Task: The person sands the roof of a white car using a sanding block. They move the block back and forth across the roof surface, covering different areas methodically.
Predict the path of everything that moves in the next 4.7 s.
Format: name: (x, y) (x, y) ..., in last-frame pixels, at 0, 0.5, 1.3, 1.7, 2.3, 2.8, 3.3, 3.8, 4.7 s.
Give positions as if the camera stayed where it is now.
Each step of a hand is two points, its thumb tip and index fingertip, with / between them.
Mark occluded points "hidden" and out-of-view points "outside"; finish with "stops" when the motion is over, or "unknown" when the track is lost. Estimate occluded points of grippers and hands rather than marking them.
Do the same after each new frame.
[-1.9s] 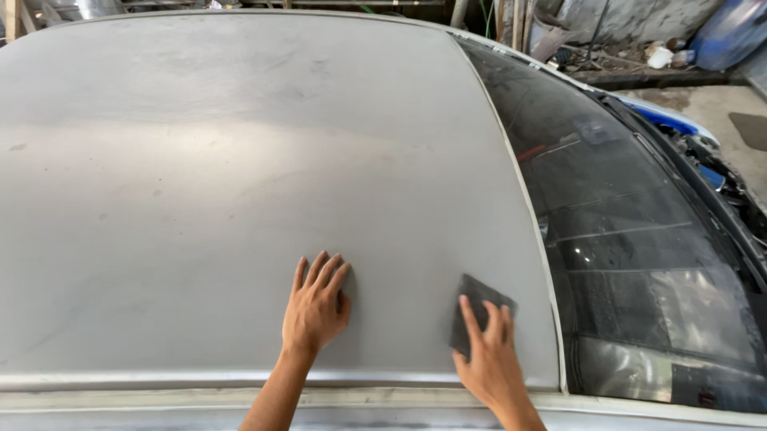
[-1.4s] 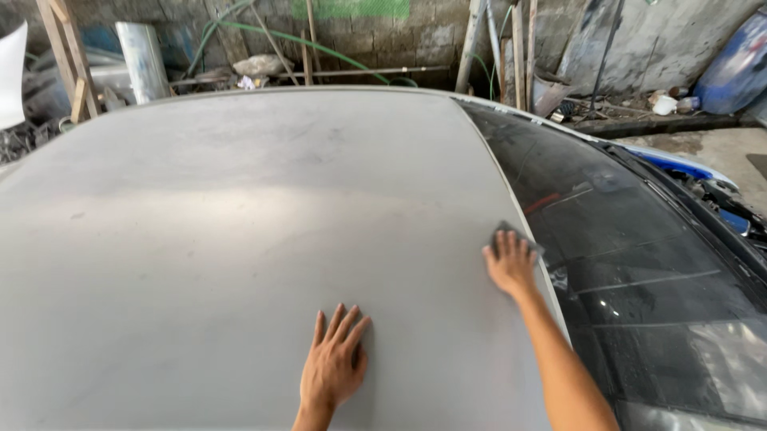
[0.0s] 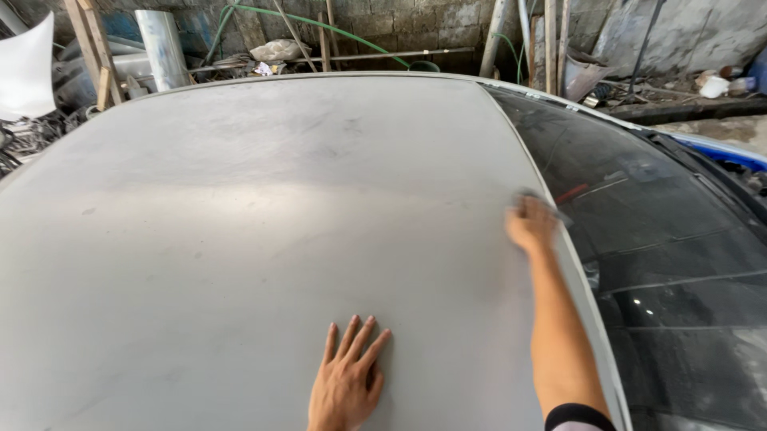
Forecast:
dark gray sanding pad: (538, 212) (527, 210) (364, 261) (420, 226) (388, 283) (378, 261) (386, 253) (389, 272) (412, 281)
right hand: (495, 202)/(511, 190) (497, 209)/(503, 195) (373, 272)/(364, 245) (408, 249)/(414, 217) (386, 313)/(374, 281) (378, 282)/(371, 254) (388, 281)/(377, 252) (408, 291)/(394, 266) (430, 316)/(415, 286)

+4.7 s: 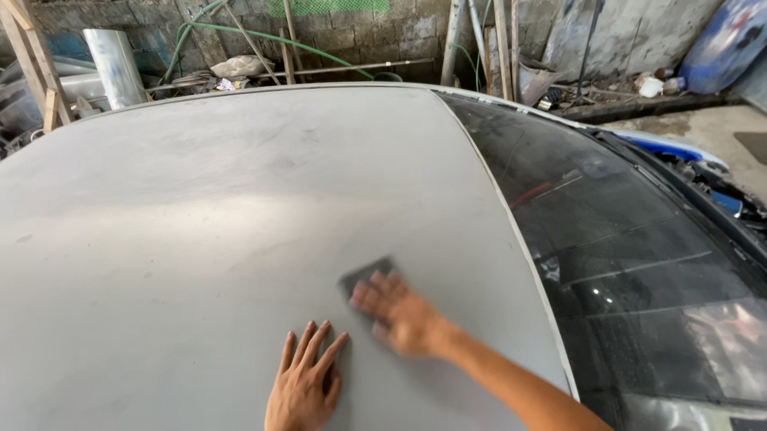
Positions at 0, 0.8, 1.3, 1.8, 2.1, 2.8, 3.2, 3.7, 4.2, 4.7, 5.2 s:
dark gray sanding pad: (373, 285) (441, 205) (418, 220) (403, 247) (504, 231) (386, 308) (390, 278) (380, 322) (400, 355) (367, 375) (410, 380)
left hand: (333, 371)/(343, 331) (331, 373)/(341, 335) (332, 374)/(340, 334) (333, 367)/(341, 330) (333, 368)/(343, 332) (336, 365)/(345, 328) (335, 361)/(346, 323) (334, 360)/(342, 322) (332, 354)/(335, 316) (318, 340)/(329, 304) (274, 420)/(274, 391)
right hand: (393, 318)/(376, 290) (420, 222)/(418, 197) (400, 245)/(396, 215) (401, 275)/(393, 245) (462, 249)/(462, 224) (404, 330)/(386, 302) (396, 312)/(385, 281) (393, 358)/(378, 322) (422, 408)/(395, 366) outside/(364, 390) outside/(407, 388)

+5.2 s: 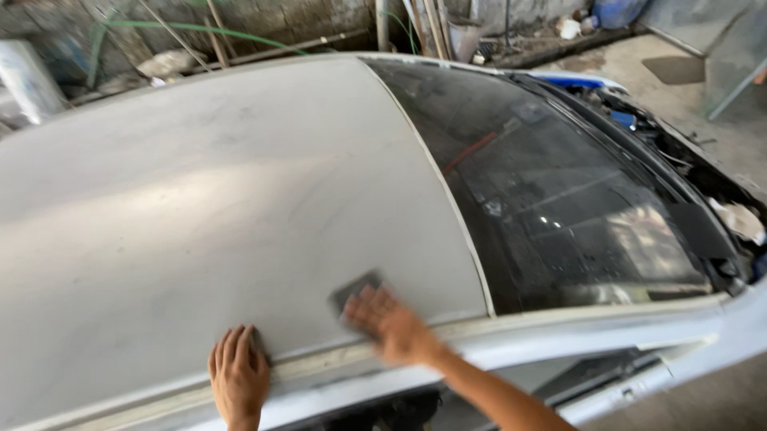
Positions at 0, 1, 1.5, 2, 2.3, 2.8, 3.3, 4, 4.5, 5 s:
dark gray sanding pad: (362, 299) (442, 261) (424, 250) (356, 268) (437, 244) (422, 243) (434, 237) (313, 312) (305, 314) (292, 310)
left hand: (255, 350)/(250, 329) (249, 349)/(250, 326) (250, 347)/(250, 325) (254, 348)/(250, 326) (263, 346)/(257, 325) (265, 343)/(257, 319) (263, 340)/(255, 320) (247, 355)/(246, 327) (244, 362)/(244, 332) (242, 365)/(240, 336)
right hand: (380, 341)/(360, 306) (413, 289)/(408, 260) (401, 282)/(396, 253) (348, 297)/(340, 266) (403, 269)/(402, 242) (398, 261)/(397, 233) (402, 259)/(403, 231) (336, 335)/(311, 317) (335, 330)/(303, 322) (328, 327)/(295, 317)

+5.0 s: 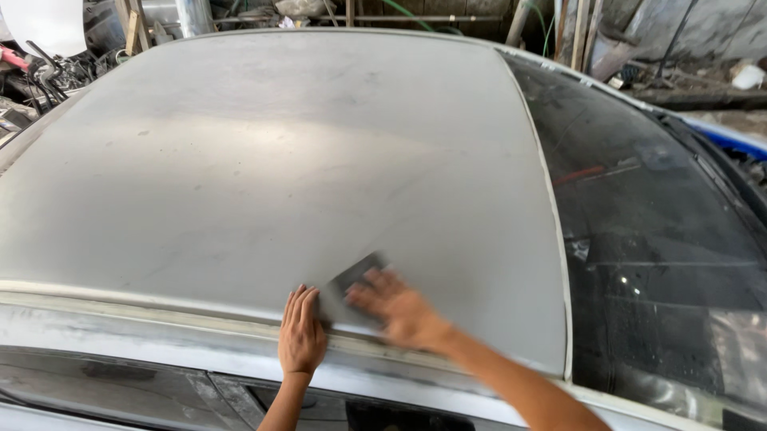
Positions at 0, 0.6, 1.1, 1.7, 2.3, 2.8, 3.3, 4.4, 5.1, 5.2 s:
dark gray sanding pad: (363, 281) (497, 213) (482, 205) (520, 181) (433, 188) (428, 182) (390, 216) (398, 205) (536, 294) (536, 295)
left hand: (309, 317)/(315, 290) (306, 323)/(315, 300) (307, 323)/(315, 298) (313, 311)/(316, 301) (318, 313)/(316, 299) (325, 312)/(320, 298) (319, 317)/(318, 304) (313, 324)/(323, 297) (329, 308)/(332, 282) (331, 308)/(333, 282)
right hand: (390, 310)/(364, 289) (476, 232)/(478, 205) (464, 221)/(468, 194) (489, 185)/(500, 163) (426, 218)/(424, 193) (429, 208)/(425, 185) (402, 242)/(391, 218) (402, 227)/(394, 203) (516, 323)/(557, 294) (516, 342)/(558, 296)

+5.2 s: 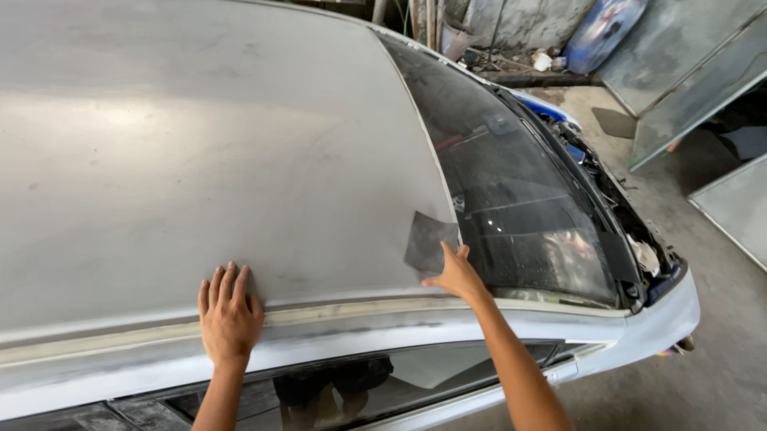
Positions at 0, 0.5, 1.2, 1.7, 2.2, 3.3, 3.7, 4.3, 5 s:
dark gray sanding pad: (431, 243) (439, 249) (407, 264) (420, 268) (309, 276) (349, 238) (321, 268) (431, 249) (306, 279)
left hand: (245, 293)/(242, 266) (260, 289)/(254, 265) (245, 290)/(238, 266) (230, 306)/(231, 284) (233, 294)/(232, 275) (244, 296)/(237, 272) (239, 298)/(237, 274) (231, 300)/(234, 278) (229, 300)/(233, 277)
right hand: (422, 286)/(448, 241) (427, 272)/(430, 235) (388, 288)/(407, 259) (399, 298)/(416, 261) (312, 318)/(298, 274) (350, 268)/(346, 238) (330, 286)/(328, 254) (399, 267)/(406, 238) (305, 308)/(301, 271)

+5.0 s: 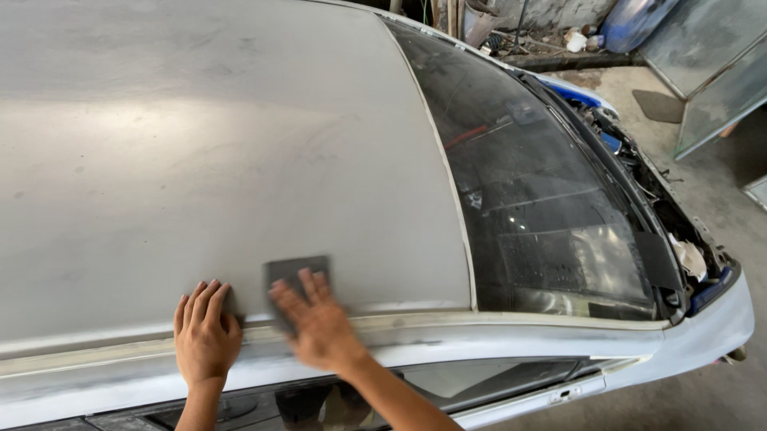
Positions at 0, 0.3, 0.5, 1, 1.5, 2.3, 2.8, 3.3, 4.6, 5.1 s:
dark gray sanding pad: (298, 289) (444, 224) (285, 267) (300, 244) (317, 229) (376, 208) (392, 216) (383, 219) (417, 180) (416, 159)
left hand: (219, 310)/(223, 286) (223, 311)/(223, 287) (224, 310)/(224, 286) (233, 312)/(229, 283) (236, 310)/(235, 279) (222, 317)/(227, 286) (221, 321)/(226, 289) (219, 323)/(225, 292) (222, 328)/(227, 296) (228, 324)/(228, 289)
right hand: (298, 318)/(292, 281) (400, 238)/(413, 213) (288, 299)/(281, 262) (305, 273)/(300, 241) (316, 258)/(311, 229) (365, 237)/(357, 207) (385, 257)/(372, 222) (388, 261)/(373, 222) (395, 196)/(397, 164) (392, 169)/(400, 142)

